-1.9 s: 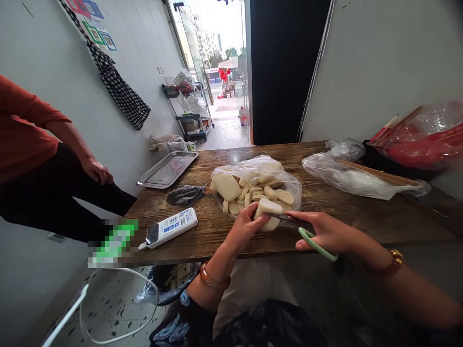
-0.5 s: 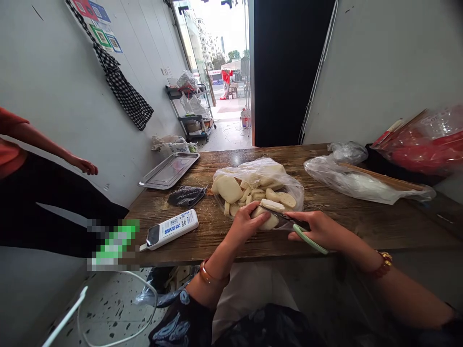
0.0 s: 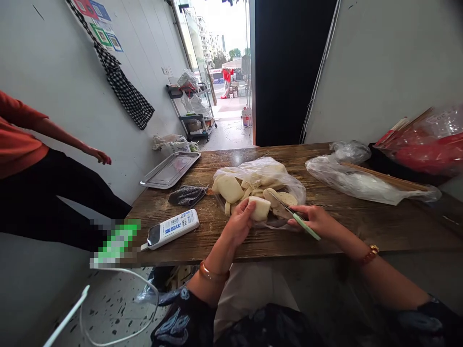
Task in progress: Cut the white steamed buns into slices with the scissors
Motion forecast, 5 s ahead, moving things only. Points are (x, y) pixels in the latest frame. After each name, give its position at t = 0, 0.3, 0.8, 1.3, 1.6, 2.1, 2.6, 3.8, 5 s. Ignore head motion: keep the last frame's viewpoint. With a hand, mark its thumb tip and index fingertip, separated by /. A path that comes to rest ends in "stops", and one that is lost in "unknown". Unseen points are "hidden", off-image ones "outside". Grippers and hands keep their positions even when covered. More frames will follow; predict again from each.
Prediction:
green-handled scissors: (292, 215) (302, 221) (309, 230) (308, 232) (305, 231) (305, 230) (304, 229) (299, 232) (297, 233)
white steamed bun: (259, 209) (258, 207) (262, 207) (263, 209) (263, 210) (262, 211) (262, 209) (264, 214) (270, 217)
left hand: (257, 203)/(261, 201) (260, 207)/(260, 198) (265, 209)/(261, 194) (267, 214)/(260, 193) (268, 215)/(260, 194) (267, 214)/(258, 193) (261, 213)/(265, 203) (265, 213)/(268, 208) (271, 217)/(273, 211)
right hand: (287, 222)/(283, 212) (298, 234)/(291, 210) (306, 250)/(292, 214) (305, 254)/(289, 217) (305, 256)/(287, 217) (301, 245)/(290, 220) (301, 242)/(291, 223) (294, 243)/(286, 227) (292, 251)/(282, 220)

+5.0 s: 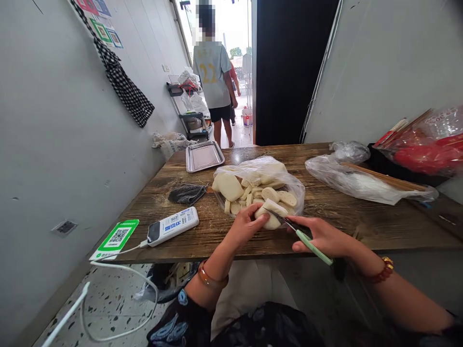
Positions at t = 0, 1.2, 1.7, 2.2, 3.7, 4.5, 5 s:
white steamed bun: (270, 215) (258, 203) stops
left hand: (270, 215)/(272, 209) (257, 205)/(258, 197) (262, 209)/(258, 197) (262, 211)/(259, 198) (261, 210)/(263, 203) stops
right hand: (292, 248)/(281, 218) (293, 241)/(288, 217) (297, 253)/(286, 216) (295, 257)/(283, 217) (295, 249)/(285, 217) (296, 253)/(283, 215) (294, 241)/(285, 220)

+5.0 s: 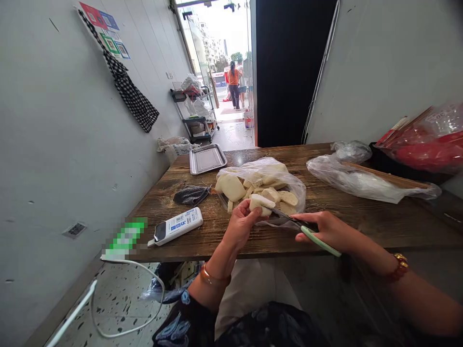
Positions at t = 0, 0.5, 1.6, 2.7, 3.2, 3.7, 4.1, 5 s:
green-handled scissors: (300, 226) (303, 228) (296, 226) (288, 224) (287, 217) (291, 220) (287, 213) (291, 225)
white steamed bun: (261, 205) (263, 205) (266, 208) (265, 209) (257, 203) (249, 200) (250, 202) (258, 203)
left hand: (262, 209)/(262, 202) (261, 208)/(262, 204) (261, 209)/(263, 207) (264, 208)/(263, 210) (255, 203)/(255, 196) (245, 196)/(252, 197) (250, 199)/(251, 199) (262, 206)/(258, 197)
right hand: (295, 238)/(287, 219) (299, 245)/(289, 218) (291, 236)/(285, 220) (281, 233)/(277, 221) (280, 226)/(278, 220) (283, 227)/(281, 218) (279, 216)/(279, 209) (285, 237)/(281, 214)

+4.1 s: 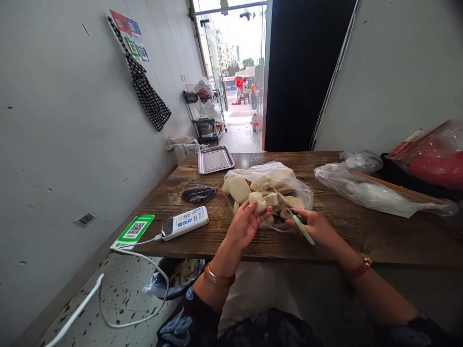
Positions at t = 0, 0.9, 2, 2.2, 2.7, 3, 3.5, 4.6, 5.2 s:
green-handled scissors: (294, 218) (297, 230) (299, 231) (296, 230) (294, 228) (292, 228) (289, 225) (287, 221) (330, 224)
white steamed bun: (258, 203) (265, 205) (272, 210) (271, 210) (267, 210) (266, 209) (265, 209) (253, 205) (258, 203)
left hand: (258, 201)/(258, 201) (270, 209)/(265, 199) (275, 213)/(268, 204) (277, 214)/(271, 206) (275, 213)/(268, 206) (273, 212)/(269, 206) (271, 211)/(267, 207) (253, 208)/(256, 200) (262, 203)/(260, 201)
right hand: (286, 220)/(285, 213) (291, 242)/(287, 219) (292, 246)/(288, 219) (289, 245)/(285, 216) (288, 238)/(284, 219) (285, 237)/(282, 219) (283, 232)/(281, 216) (283, 226)/(275, 225) (321, 224)/(317, 216)

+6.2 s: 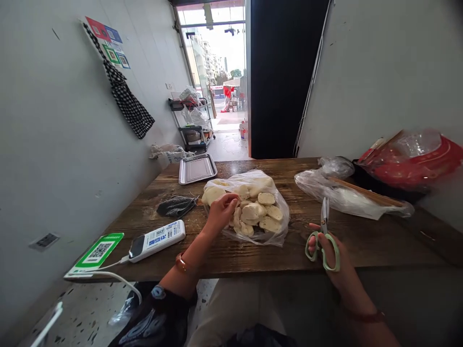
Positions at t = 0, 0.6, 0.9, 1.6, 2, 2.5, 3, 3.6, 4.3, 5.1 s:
green-handled scissors: (324, 233) (283, 192) (282, 184) (286, 186) (284, 195) (285, 214) (278, 230) (272, 235) (251, 191) (282, 202)
large white steamed bun: (213, 197) (213, 197) (213, 197) (213, 197) (213, 197) (216, 200) (197, 208) (186, 230) (207, 207) (229, 219)
clear plastic bag of buns: (250, 207) (247, 209) (248, 205) (248, 207) (250, 210) (248, 208) (248, 208) (248, 208) (247, 208) (239, 205)
left hand: (238, 200)/(240, 199) (234, 191)/(237, 187) (229, 167)/(231, 173) (217, 190)/(222, 182) (214, 204)/(227, 194) (215, 206)/(225, 187) (204, 205)/(209, 197) (194, 219)/(201, 215) (213, 199)/(221, 196) (242, 214)/(248, 207)
right hand: (316, 233)/(311, 227) (273, 195)/(281, 185) (276, 187)/(279, 178) (279, 189)/(283, 178) (278, 197)/(282, 185) (277, 217)/(282, 203) (271, 234)/(274, 219) (266, 242)/(267, 225) (251, 198)/(249, 186) (278, 210)/(284, 193)

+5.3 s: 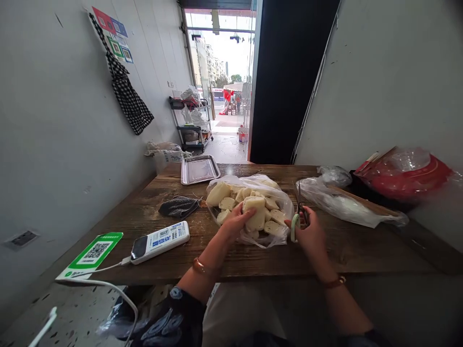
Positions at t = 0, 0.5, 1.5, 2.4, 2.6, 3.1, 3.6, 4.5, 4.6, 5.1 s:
green-handled scissors: (297, 212) (306, 227) (288, 229) (290, 241) (295, 246) (302, 244) (306, 252) (299, 246) stops
large white steamed bun: (254, 213) (247, 221) (266, 235) (244, 237) (241, 238) (244, 229) (253, 230) (261, 231) stops
left hand: (258, 207)/(258, 202) (246, 217)/(249, 208) (261, 238)/(251, 211) (246, 238)/(249, 227) (236, 227)/(243, 222) (244, 226)/(248, 217) (259, 230)/(257, 219) (267, 234)/(263, 222) stops
right hand: (288, 218)/(301, 206) (299, 224)/(307, 217) (270, 238)/(277, 219) (283, 255)/(283, 229) (287, 257)/(287, 235) (293, 254)/(292, 234) (303, 273)/(293, 231) (301, 275)/(285, 228) (300, 277)/(284, 229) (298, 278)/(282, 231)

